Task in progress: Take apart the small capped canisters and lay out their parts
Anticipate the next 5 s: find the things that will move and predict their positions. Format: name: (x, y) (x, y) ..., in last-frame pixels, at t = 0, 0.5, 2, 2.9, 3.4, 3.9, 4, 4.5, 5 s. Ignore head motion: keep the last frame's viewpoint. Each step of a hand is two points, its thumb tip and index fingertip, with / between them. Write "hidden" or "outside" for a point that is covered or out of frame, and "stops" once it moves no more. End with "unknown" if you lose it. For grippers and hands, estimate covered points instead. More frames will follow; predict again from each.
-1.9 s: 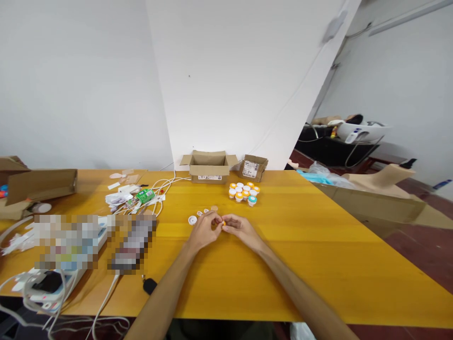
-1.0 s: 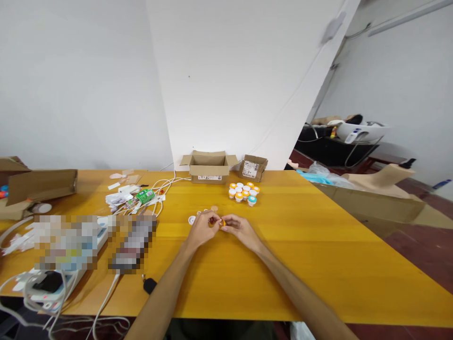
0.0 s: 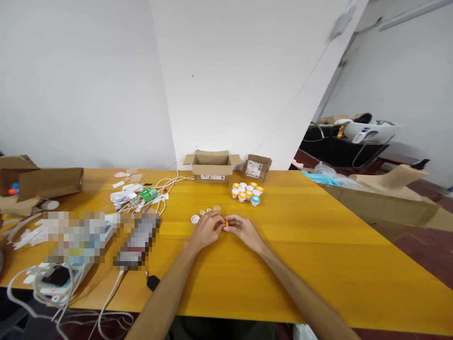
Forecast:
round white lid: (195, 219) (195, 219) (195, 219) (195, 219) (195, 219) (195, 219) (195, 219) (193, 214) (189, 200)
small white plastic tile: (209, 210) (209, 210) (209, 210) (209, 210) (209, 210) (209, 210) (209, 210) (198, 208) hidden
left hand: (222, 224)/(227, 227) (220, 224)/(225, 228) (210, 221)/(216, 223) (205, 216)/(211, 218) (207, 210)/(212, 211) (182, 198)/(188, 199) (180, 198)/(188, 199) (178, 198)/(186, 199) (179, 198)/(183, 198)
right hand: (222, 229)/(222, 223) (222, 229)/(222, 223) (223, 229)/(219, 225) (227, 222)/(222, 224) (222, 227)/(218, 215) (204, 237)/(213, 204) (200, 235)/(209, 203) (188, 218)/(194, 198) (183, 200)/(186, 185)

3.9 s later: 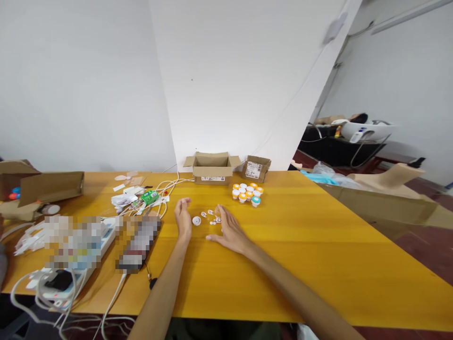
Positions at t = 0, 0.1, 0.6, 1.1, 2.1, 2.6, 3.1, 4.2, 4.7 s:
round white lid: (196, 221) (196, 221) (195, 215) (190, 202) (186, 203) stops
clear plastic cap: (217, 211) hidden hidden hidden (193, 195) stops
small white plastic tile: (210, 212) (210, 212) (199, 210) hidden hidden hidden hidden hidden hidden
orange canister collar: hidden hidden hidden hidden hidden hidden (231, 213) (229, 214) (220, 218)
left hand: (183, 200)/(190, 201) (182, 200)/(189, 201) (180, 200)/(187, 201) (180, 200)/(184, 200) (211, 216)/(208, 205) (207, 215)/(207, 204) (204, 216)/(203, 205) (210, 212)/(210, 203) (223, 213)/(226, 216)
right hand: (206, 238)/(214, 205) (202, 237)/(211, 204) (189, 220)/(195, 200) (185, 202)/(187, 187) (233, 201)/(226, 192) (239, 207)/(236, 204) (230, 218)/(226, 208) (227, 217)/(225, 212) (221, 220)/(224, 217)

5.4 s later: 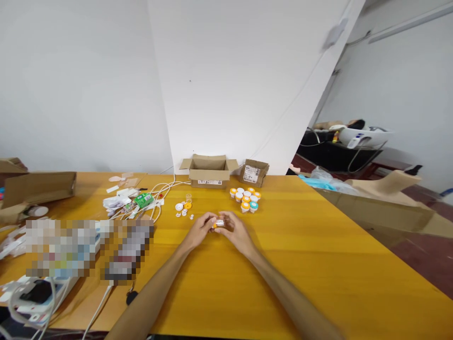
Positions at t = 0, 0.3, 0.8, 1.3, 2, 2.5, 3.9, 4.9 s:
right hand: (215, 227)/(217, 217) (217, 222)/(217, 224) (217, 223)/(217, 224) (217, 223)/(219, 224) (217, 225)/(217, 225) (216, 227)/(217, 223) (215, 232)/(215, 220) (238, 199)/(237, 197)

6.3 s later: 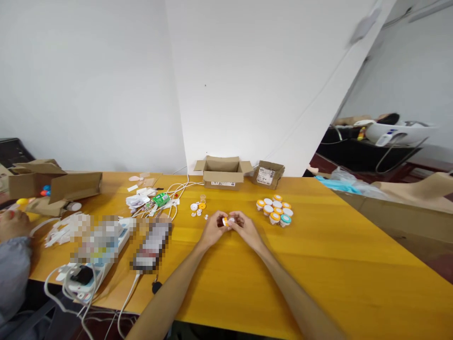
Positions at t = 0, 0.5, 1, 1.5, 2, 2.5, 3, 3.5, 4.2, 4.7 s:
clear plastic cap: (231, 220) (230, 220) (230, 220) (236, 219) (231, 209) (227, 203) stops
left hand: (234, 226)/(228, 219) (231, 225)/(229, 218) (231, 225)/(228, 219) (231, 225)/(228, 220) (226, 227)/(223, 219) (225, 226)/(224, 218) (230, 222)/(227, 215) (227, 218)/(228, 216) (225, 222)/(228, 222) (226, 223)/(229, 224)
right hand: (227, 221)/(228, 217) (226, 223)/(226, 217) (227, 221)/(226, 216) (227, 221)/(226, 217) (231, 214)/(227, 208) (228, 207)/(228, 199) (225, 221)/(225, 217) (223, 224)/(226, 218) (224, 227)/(226, 226) (225, 229)/(225, 227)

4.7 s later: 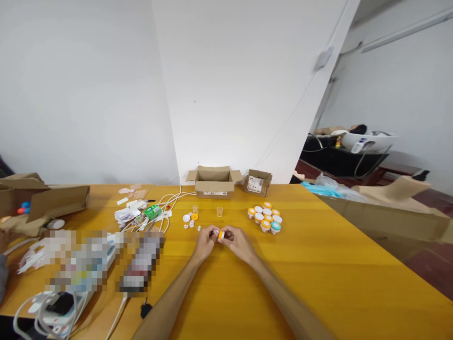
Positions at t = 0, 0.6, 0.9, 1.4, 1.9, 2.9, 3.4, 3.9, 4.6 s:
small white plastic insert: (214, 231) (213, 227) (215, 226) (222, 229) stops
left hand: (219, 234)/(222, 235) (218, 228)/(217, 227) (218, 228)/(217, 225) (225, 231)/(224, 227) (225, 232)/(227, 229) (216, 226)/(220, 226) (214, 224)/(217, 218) (220, 228)/(221, 227) (225, 229)/(224, 227)
right hand: (218, 240)/(218, 238) (218, 241)/(221, 234) (219, 238)/(219, 231) (224, 226)/(224, 234) (226, 225)/(227, 238) (226, 224)/(226, 231) (225, 226)/(225, 229) (223, 228)/(224, 230) (225, 226)/(221, 233)

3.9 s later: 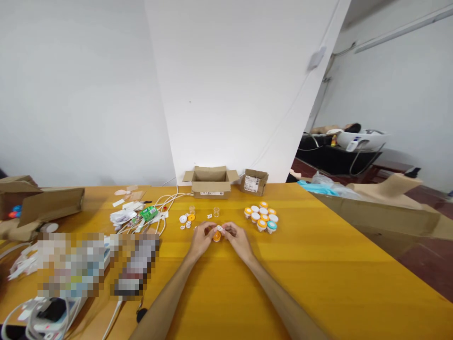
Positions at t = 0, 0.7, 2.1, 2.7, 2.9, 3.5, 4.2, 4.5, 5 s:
small white plastic insert: (219, 229) (219, 228) (218, 219) stops

